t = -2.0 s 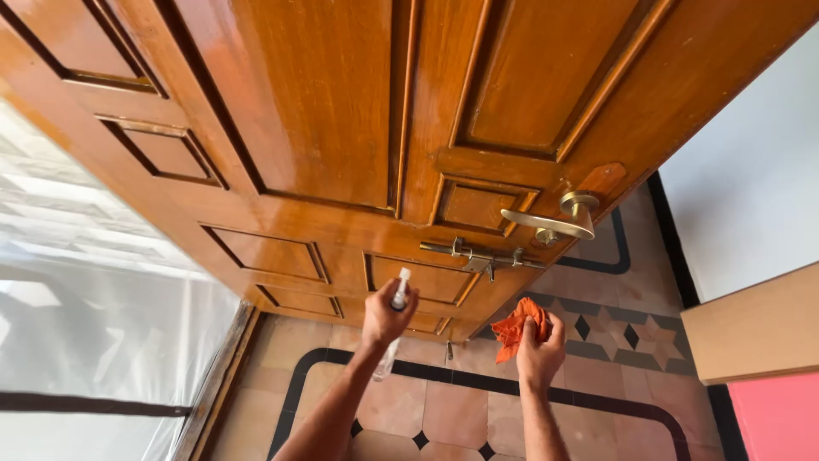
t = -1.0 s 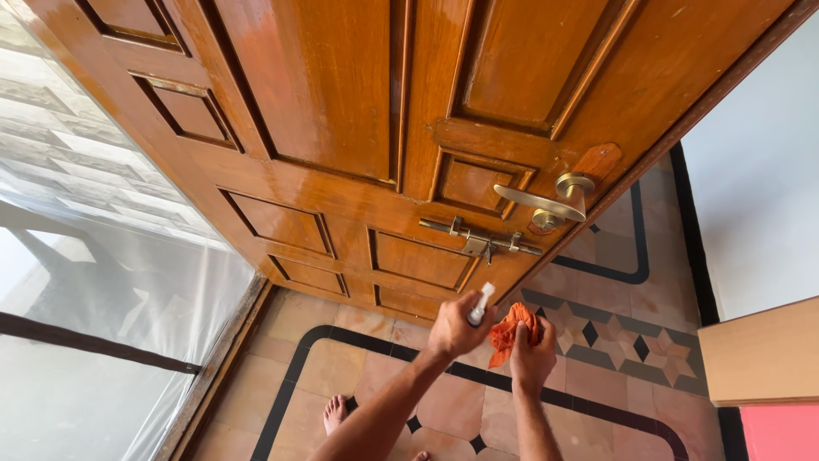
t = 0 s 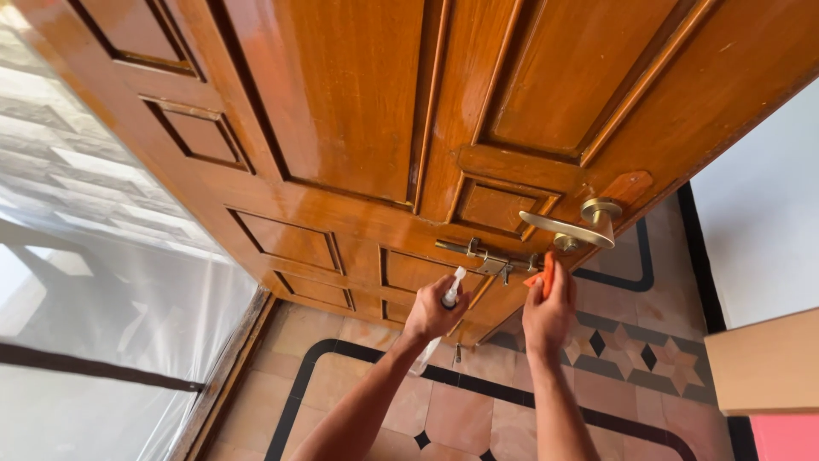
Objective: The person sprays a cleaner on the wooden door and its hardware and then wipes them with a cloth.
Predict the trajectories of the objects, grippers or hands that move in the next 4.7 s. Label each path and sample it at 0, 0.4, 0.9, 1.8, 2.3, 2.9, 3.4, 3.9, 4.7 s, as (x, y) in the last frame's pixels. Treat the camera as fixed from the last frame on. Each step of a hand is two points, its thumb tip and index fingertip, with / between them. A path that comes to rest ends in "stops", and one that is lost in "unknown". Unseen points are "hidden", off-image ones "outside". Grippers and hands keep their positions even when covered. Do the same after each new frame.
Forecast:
clear spray bottle: (440, 320) (407, 289) (397, 280) (405, 289) (421, 287) (424, 290) (428, 288) (423, 290) (436, 294)
orange cloth: (544, 275) (521, 262) (482, 255) (463, 298) (482, 269) (476, 270) (466, 286) (467, 275) (499, 289)
left hand: (469, 294)/(456, 295) (437, 267)/(428, 262) (428, 258)/(421, 253) (435, 270)/(430, 262) (446, 275)/(441, 268) (448, 278)/(441, 275) (448, 279)/(443, 272) (447, 279)/(439, 275) (457, 285)/(453, 277)
right hand: (539, 278)/(552, 257) (514, 275)/(527, 253) (472, 270)/(481, 251) (477, 294)/(490, 293) (482, 269)/(496, 269) (477, 272)/(489, 274) (470, 285)/(475, 288) (470, 272)/(480, 274) (502, 292)/(517, 282)

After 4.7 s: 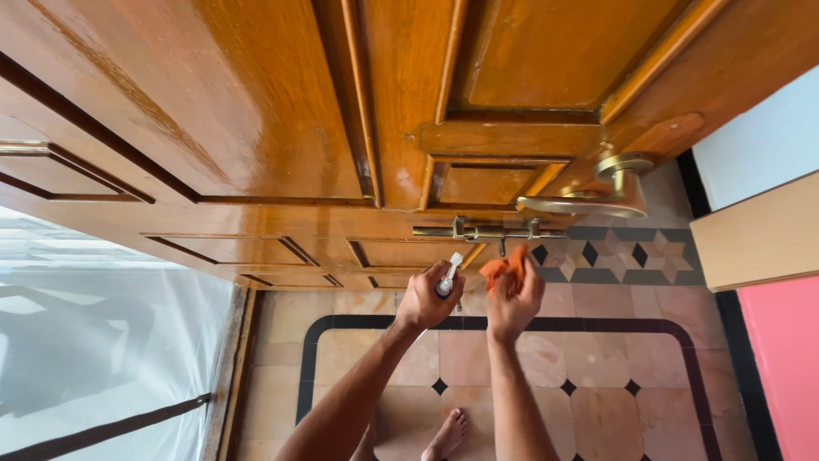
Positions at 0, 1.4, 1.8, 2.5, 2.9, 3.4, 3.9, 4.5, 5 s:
clear spray bottle: (439, 295) (482, 304) (479, 304) (479, 306) (475, 303) (467, 304) (469, 298) (489, 296) (483, 294)
orange cloth: (505, 268) (527, 253) (554, 247) (544, 221) (575, 226) (543, 242) (583, 258) (558, 228) (567, 242)
left hand: (461, 280)/(453, 270) (503, 289)/(492, 272) (502, 289)/(491, 272) (504, 279)/(494, 265) (500, 282)/(488, 271) (490, 283)/(480, 273) (492, 279)/(482, 265) (519, 276)/(511, 258) (509, 274)/(503, 259)
right hand: (510, 270)/(524, 255) (543, 246)/(549, 238) (570, 239)/(576, 232) (539, 235)/(531, 226) (577, 222)/(586, 218) (548, 246)/(568, 241) (590, 257)/(606, 252) (542, 243)/(539, 229) (582, 241)/(580, 231)

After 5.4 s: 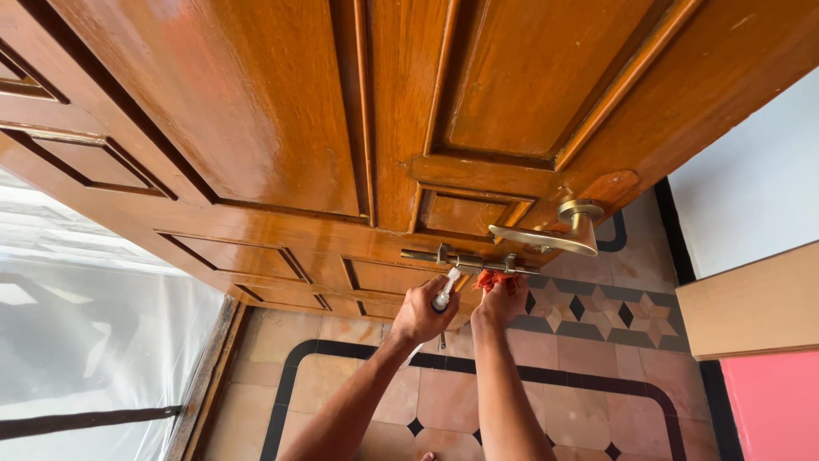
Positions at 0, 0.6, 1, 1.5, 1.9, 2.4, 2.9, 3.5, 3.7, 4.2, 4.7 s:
clear spray bottle: (433, 314) (434, 314) (426, 313) (422, 314) (410, 309) (379, 298) (368, 308) (351, 306) (350, 305) (342, 304) (330, 300)
orange cloth: (493, 279) (473, 285) (505, 266) (497, 262) (518, 284) (458, 273) (424, 278) (422, 278) (420, 280) (410, 277) (411, 288)
left hand: (457, 296)/(450, 281) (458, 298)/(453, 281) (453, 294)/(448, 280) (449, 296)/(445, 281) (436, 287)/(432, 279) (403, 272)/(398, 262) (393, 285)/(391, 275) (376, 290)/(376, 277) (375, 290)/(375, 278) (367, 288)/(368, 276) (356, 279)/(356, 271)
right hand: (501, 276)/(511, 267) (484, 280)/(482, 268) (510, 275)/(509, 261) (500, 271)/(494, 258) (531, 291)/(531, 269) (460, 281)/(464, 258) (433, 282)/(443, 270) (427, 269)/(459, 267) (428, 267)/(459, 273) (417, 270)/(426, 265) (403, 286)/(424, 271)

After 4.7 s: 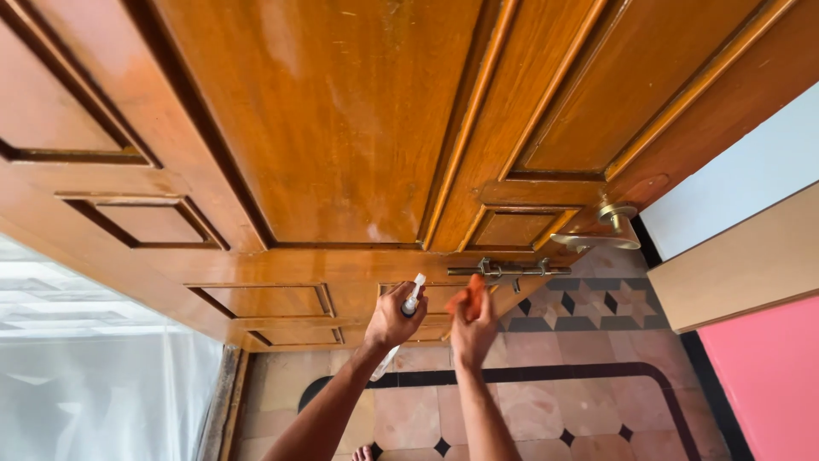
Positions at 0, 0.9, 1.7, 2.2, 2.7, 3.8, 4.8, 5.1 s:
clear spray bottle: (401, 324) (398, 325) (454, 349) (483, 365) (496, 328) (474, 295) (467, 300) (465, 301)
orange cloth: (468, 298) (448, 277) (496, 316) (538, 308) (513, 264) (524, 263) (507, 264) (520, 268)
left hand: (423, 299)/(420, 291) (419, 301)/(414, 291) (491, 325)/(476, 311) (512, 316)/(497, 319) (521, 299)/(508, 291) (481, 301)/(479, 286) (477, 301)/(476, 277) (474, 302)/(476, 277)
right hand: (461, 298)/(477, 280) (447, 286)/(448, 272) (501, 318)/(501, 302) (550, 297)/(552, 285) (520, 284)/(513, 261) (519, 282)/(520, 257) (511, 293)/(508, 260) (521, 292)/(521, 258)

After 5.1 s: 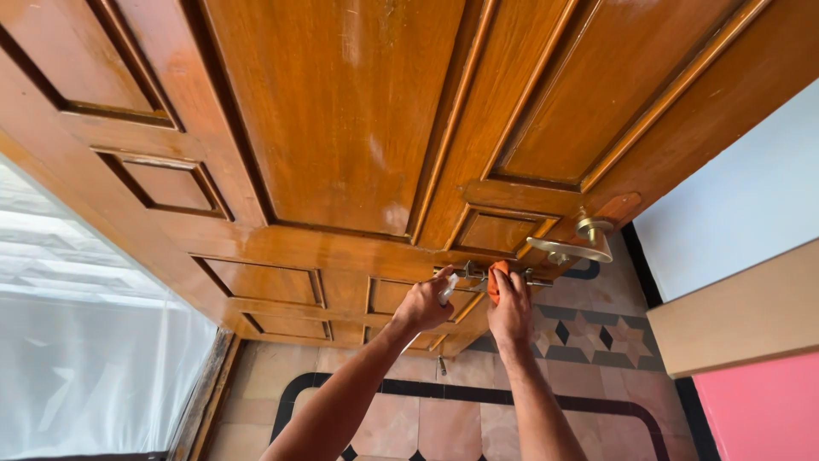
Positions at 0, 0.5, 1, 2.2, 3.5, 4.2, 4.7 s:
clear spray bottle: (438, 302) (446, 300) (441, 300) (437, 321) (445, 322) (448, 330) (439, 344)
orange cloth: (496, 279) (487, 280) (506, 274) (505, 285) (520, 291) (489, 296) (468, 305)
left hand: (446, 304)/(452, 281) (450, 304)/(459, 278) (452, 297)/(456, 281) (466, 293)/(466, 288) (473, 298)/(468, 298) (465, 324)/(459, 314) (455, 337)/(449, 326)
right hand: (495, 303)/(498, 269) (487, 309)/(488, 274) (509, 302)/(506, 266) (501, 298)/(505, 271) (517, 303)/(523, 282) (483, 296)/(499, 293) (466, 305)/(471, 299)

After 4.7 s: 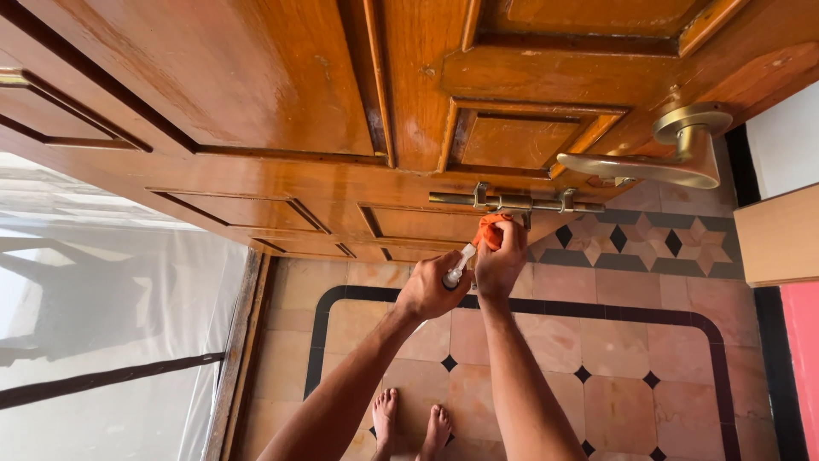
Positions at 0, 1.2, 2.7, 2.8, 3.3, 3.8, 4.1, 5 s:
clear spray bottle: (449, 280) (455, 343) (461, 338) (464, 335) (460, 330) (462, 324) (461, 330) (460, 336)
orange cloth: (490, 230) (516, 247) (511, 202) (510, 194) (507, 237) (513, 232) (512, 231) (508, 211)
metal sliding bolt latch with hasp: (514, 204) (502, 248) (503, 247) (503, 249) (506, 239) (510, 234) (508, 237) (506, 243)
left hand: (469, 273)/(463, 258) (491, 293)/(495, 290) (492, 277)/(497, 265) (493, 274)/(498, 263) (491, 268)/(490, 261) (495, 264)/(490, 254) (498, 272)/(494, 261) (498, 281)/(500, 272)
right hand: (488, 230)/(494, 224) (518, 269)/(515, 239) (525, 210)/(511, 192) (518, 209)/(511, 185) (511, 264)/(505, 231) (514, 247)/(506, 228) (517, 248)/(510, 219) (518, 229)/(506, 206)

